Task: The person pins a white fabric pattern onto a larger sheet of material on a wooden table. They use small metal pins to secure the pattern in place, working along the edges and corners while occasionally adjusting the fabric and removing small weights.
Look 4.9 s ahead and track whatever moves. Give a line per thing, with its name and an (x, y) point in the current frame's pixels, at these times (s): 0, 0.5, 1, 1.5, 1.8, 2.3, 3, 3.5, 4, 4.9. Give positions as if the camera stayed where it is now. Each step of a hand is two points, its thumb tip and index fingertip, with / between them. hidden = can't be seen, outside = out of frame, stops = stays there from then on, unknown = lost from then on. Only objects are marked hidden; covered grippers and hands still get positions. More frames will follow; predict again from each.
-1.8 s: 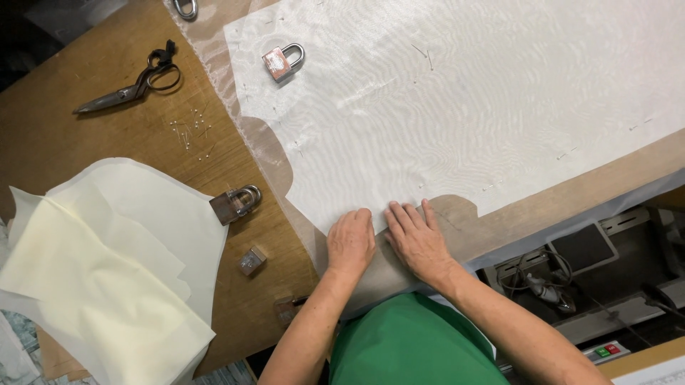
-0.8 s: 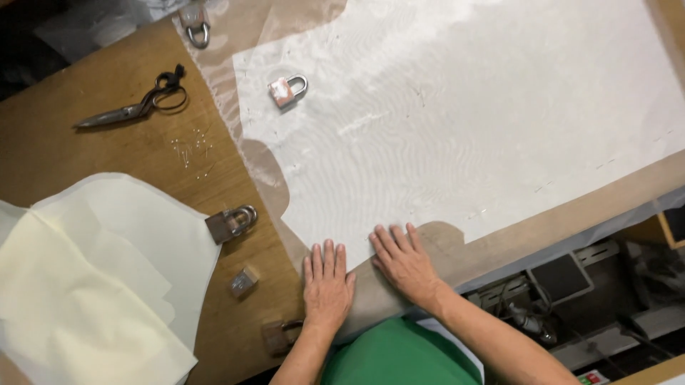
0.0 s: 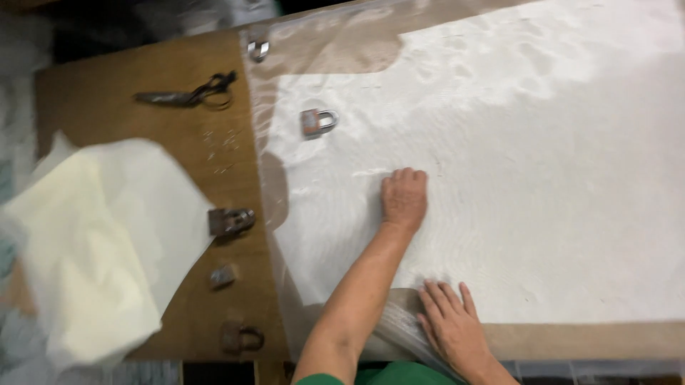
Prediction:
small metal straight pin: (418, 171) (326, 270) (272, 300) (300, 301) (300, 301) (301, 294) (301, 295) (301, 289) hidden hidden
left hand: (420, 184)/(420, 184) (330, 274)/(332, 270) (283, 305)/(282, 303) (305, 302)/(305, 303) (305, 302)/(306, 305) (306, 300)/(309, 306) (306, 299)/(310, 300) (308, 295)/(308, 294) (310, 318)/(297, 302) (446, 178)/(446, 176)
right hand: (420, 316)/(421, 291) (382, 307)/(375, 283) (345, 303)/(335, 282) (327, 307)/(314, 288) (326, 305)/(312, 286) (328, 303)/(313, 286) (329, 293)/(315, 278) (330, 294)/(314, 279) (325, 293)/(311, 277) (448, 272)/(449, 253)

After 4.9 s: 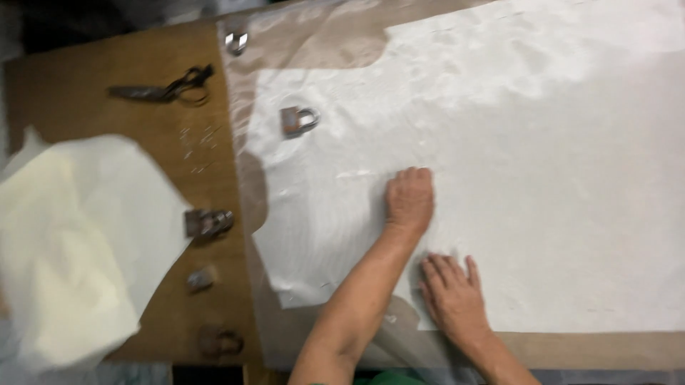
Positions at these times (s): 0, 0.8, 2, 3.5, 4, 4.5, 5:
small metal straight pin: (425, 170) (260, 273) (262, 256) (274, 251) stops
small metal straight pin: (421, 157) (421, 157) (421, 157) (421, 157) (423, 158) (428, 200) (413, 244)
left hand: (426, 183)/(425, 180) (257, 276)/(263, 276) (260, 265)/(265, 266) (398, 203)/(394, 203) (431, 166)/(425, 171) (432, 213)/(430, 215) (411, 254)/(414, 245)
right hand: (423, 283)/(424, 263) (285, 278)/(275, 262) (278, 257)/(271, 243) (432, 241)/(441, 217) (442, 243)/(456, 216) (457, 229)/(458, 203) (436, 254)/(435, 252)

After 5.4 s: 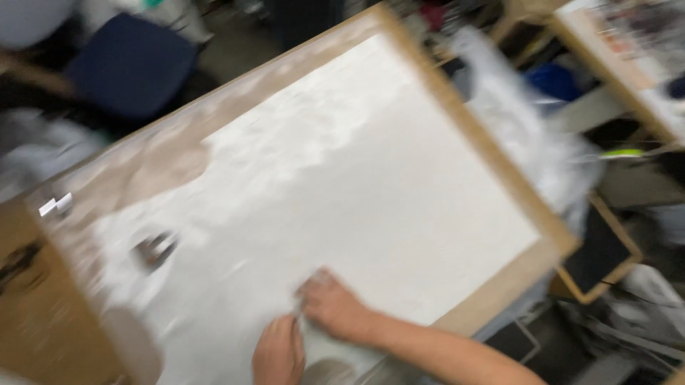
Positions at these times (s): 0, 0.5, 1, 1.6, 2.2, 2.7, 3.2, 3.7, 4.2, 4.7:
small metal straight pin: (287, 275) (250, 252) (265, 247) stops
small metal straight pin: (78, 323) (78, 323) (78, 323) (78, 323) (81, 326) (83, 328) (90, 312) (229, 265) (354, 194) (359, 192)
left hand: (295, 328)/(295, 320) (237, 267)/(241, 269) (250, 258)/(252, 261) (251, 253)/(255, 259) (238, 273)/(233, 271) (96, 331)/(100, 332) (90, 316)/(88, 321) (228, 275)/(229, 269) (343, 208)/(345, 209) (342, 208)/(344, 206)
right hand: (306, 316)/(308, 314) (281, 278)/(274, 248) (280, 278)/(274, 247) (281, 271)/(277, 244) (268, 278)/(259, 251) (258, 277)/(255, 248) (277, 273)/(273, 242) (349, 231)/(356, 202) (365, 222)/(368, 198) (363, 220)/(365, 196)

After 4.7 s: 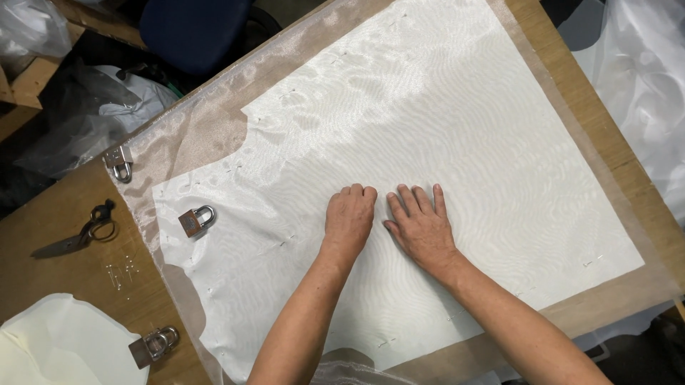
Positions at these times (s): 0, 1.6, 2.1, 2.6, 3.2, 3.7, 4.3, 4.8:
small metal straight pin: hidden hidden (91, 285) (91, 285) (115, 284) (178, 282) (534, 136) (532, 122)
left hand: (362, 207)/(364, 205) (339, 225)/(339, 219) (158, 308)/(156, 302) (143, 270)/(144, 269) (133, 282)/(132, 284) (178, 275)/(178, 272) (484, 145)/(482, 147) (477, 141)/(475, 146)

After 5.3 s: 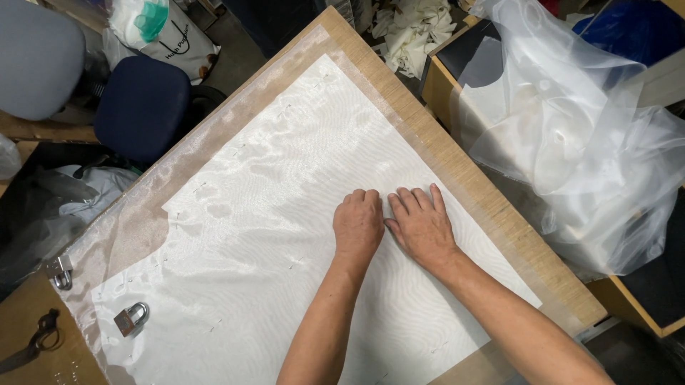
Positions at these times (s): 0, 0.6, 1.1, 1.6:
left hand: (373, 207)/(372, 209) (376, 209)/(373, 209) (382, 203)/(380, 204) (339, 301)/(333, 288)

